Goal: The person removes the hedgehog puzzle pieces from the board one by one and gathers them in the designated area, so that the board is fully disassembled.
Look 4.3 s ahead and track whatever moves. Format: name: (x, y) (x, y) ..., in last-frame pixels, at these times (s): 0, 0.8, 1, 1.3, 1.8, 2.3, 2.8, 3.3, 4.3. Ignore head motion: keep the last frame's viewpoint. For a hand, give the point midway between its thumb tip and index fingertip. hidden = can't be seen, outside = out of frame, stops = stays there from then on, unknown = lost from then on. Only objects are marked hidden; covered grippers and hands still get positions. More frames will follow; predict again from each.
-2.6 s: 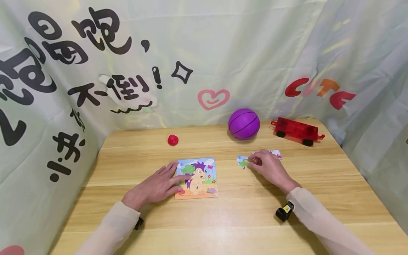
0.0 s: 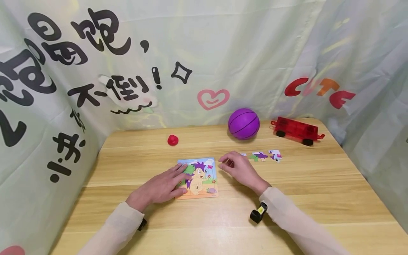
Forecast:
left hand: (191, 185) (196, 186) (198, 187) (201, 190) (203, 190) (205, 191) stops
right hand: (223, 166) (212, 175) (212, 176) (212, 176) (213, 175) (212, 177) (212, 177) (212, 176) (213, 172)

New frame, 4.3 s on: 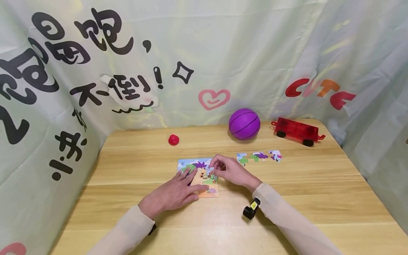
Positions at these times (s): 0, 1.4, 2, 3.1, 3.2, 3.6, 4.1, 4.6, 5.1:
puzzle piece with hedgehog nose and flower: (208, 174) (274, 164) (283, 172) stops
right hand: (214, 172) (283, 160) (291, 168) (287, 169) (287, 167) (280, 159) (259, 155) (237, 156) (214, 165)

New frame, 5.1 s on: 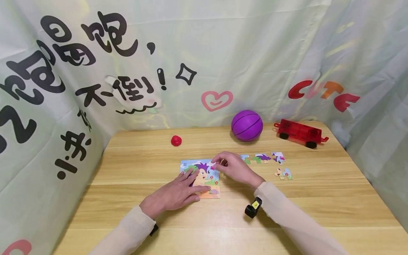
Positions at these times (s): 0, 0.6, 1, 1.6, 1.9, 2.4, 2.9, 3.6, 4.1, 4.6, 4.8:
left hand: (207, 194) (207, 194) (207, 194) (205, 195) (202, 193) (201, 193) (201, 194) (201, 194) (200, 194) stops
right hand: (216, 166) (205, 175) (204, 177) (205, 178) (205, 178) (205, 177) (204, 179) (204, 178) (204, 174) stops

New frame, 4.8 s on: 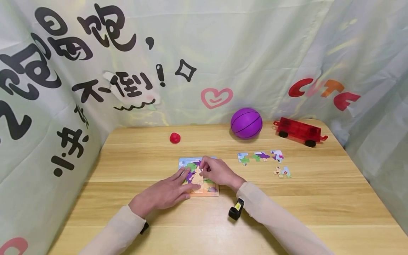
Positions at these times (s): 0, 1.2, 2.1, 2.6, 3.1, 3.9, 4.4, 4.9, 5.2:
beige puzzle piece with hedgehog body: (198, 174) (208, 160) (254, 164) (266, 172) stops
right hand: (204, 172) (216, 158) (260, 161) (272, 169) (273, 170) (271, 169) (270, 166) (272, 169) (268, 163)

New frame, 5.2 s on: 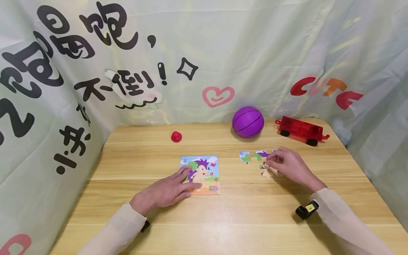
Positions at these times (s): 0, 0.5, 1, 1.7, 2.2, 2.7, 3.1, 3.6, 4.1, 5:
left hand: (198, 191) (198, 191) (198, 191) (192, 191) (190, 191) stops
right hand: (269, 162) (225, 171) (206, 185) (206, 185) (206, 185) (196, 174) (194, 174) (193, 174) stops

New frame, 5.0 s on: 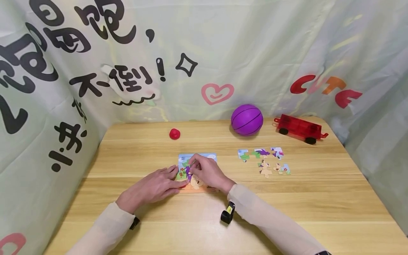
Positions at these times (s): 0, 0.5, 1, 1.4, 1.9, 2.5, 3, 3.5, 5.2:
puzzle piece with purple spikes and grass: (185, 173) (188, 168) (212, 160) (234, 158) (247, 168) stops
right hand: (192, 169) (196, 165) (222, 159) (244, 157) (257, 167) (258, 171) (258, 171) (257, 172) (253, 165)

